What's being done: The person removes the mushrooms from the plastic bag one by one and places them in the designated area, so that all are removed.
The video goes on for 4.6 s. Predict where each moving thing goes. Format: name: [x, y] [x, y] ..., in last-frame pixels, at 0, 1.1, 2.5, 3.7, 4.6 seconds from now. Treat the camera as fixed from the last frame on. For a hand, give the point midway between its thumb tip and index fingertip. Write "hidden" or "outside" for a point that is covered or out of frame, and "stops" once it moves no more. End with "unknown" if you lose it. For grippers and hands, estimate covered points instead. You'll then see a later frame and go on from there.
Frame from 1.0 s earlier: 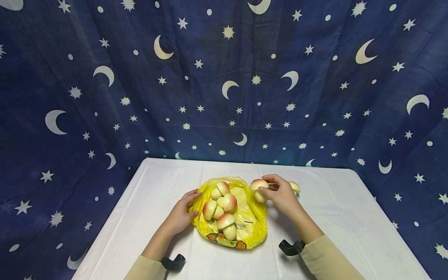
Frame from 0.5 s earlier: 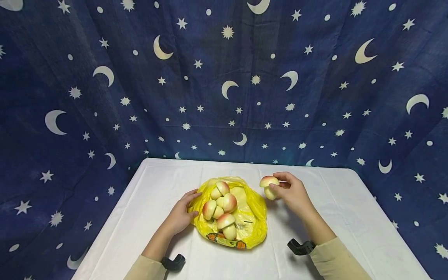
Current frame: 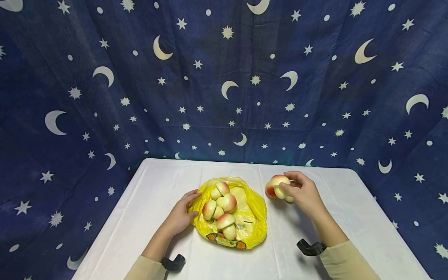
red-capped toy mushroom: [280, 185] [298, 190] [311, 194] stops
right hand: [284, 179] [304, 184] [316, 188] stops

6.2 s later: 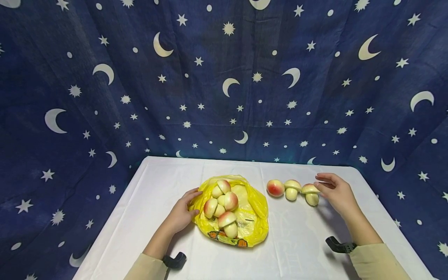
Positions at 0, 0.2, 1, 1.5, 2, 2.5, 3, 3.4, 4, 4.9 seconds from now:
right hand: [318, 179] [315, 178] [298, 181] [287, 185] [279, 190] [272, 195] [263, 196] [257, 198] [250, 200] [242, 195]

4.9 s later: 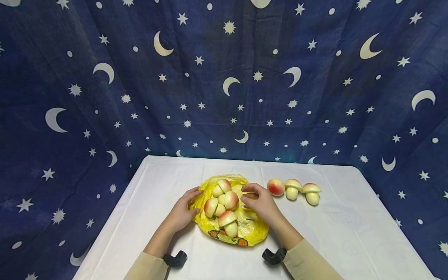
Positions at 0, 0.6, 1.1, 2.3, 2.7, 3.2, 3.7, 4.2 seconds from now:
red-capped toy mushroom: [229, 200] [229, 200] [228, 200] [230, 201] [232, 201] [236, 201] [241, 202] [250, 203]
right hand: [243, 195] [236, 194] [233, 195] [234, 197] [237, 197] [241, 197] [247, 199] [257, 199]

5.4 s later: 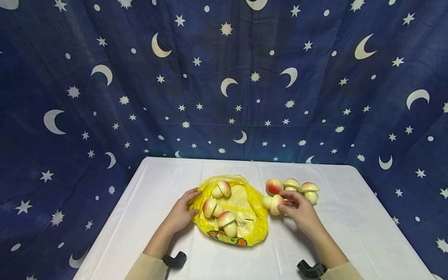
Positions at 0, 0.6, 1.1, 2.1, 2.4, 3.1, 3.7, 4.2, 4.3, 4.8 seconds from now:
right hand: [281, 201] [287, 203] [286, 202] [288, 201] [289, 200] [292, 195] [286, 193] [277, 194] [275, 195] [262, 199]

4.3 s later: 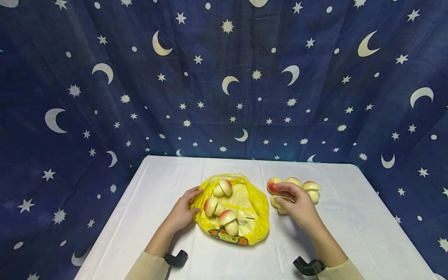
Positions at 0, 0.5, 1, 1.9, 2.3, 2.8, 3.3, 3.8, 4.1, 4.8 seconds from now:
red-capped toy mushroom: [230, 222] [230, 222] [230, 222] [230, 222] [230, 222] [228, 222] [228, 222] [231, 221] [234, 218] [240, 214]
right hand: [276, 193] [263, 197] [252, 202] [238, 208] [234, 211] [229, 215] [228, 218] [232, 216] [235, 213] [243, 209]

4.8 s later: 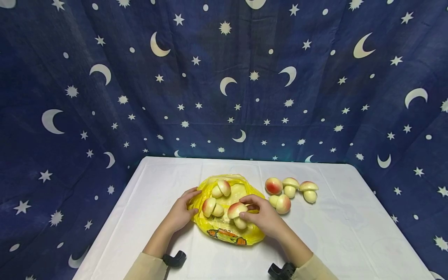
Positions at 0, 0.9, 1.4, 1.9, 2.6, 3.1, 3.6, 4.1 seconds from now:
red-capped toy mushroom: [238, 215] [254, 210] [267, 207] [278, 208] [292, 210] [300, 209] [304, 207] [303, 208]
right hand: [241, 209] [258, 205] [272, 203] [282, 202] [298, 204] [306, 204] [311, 200] [309, 201]

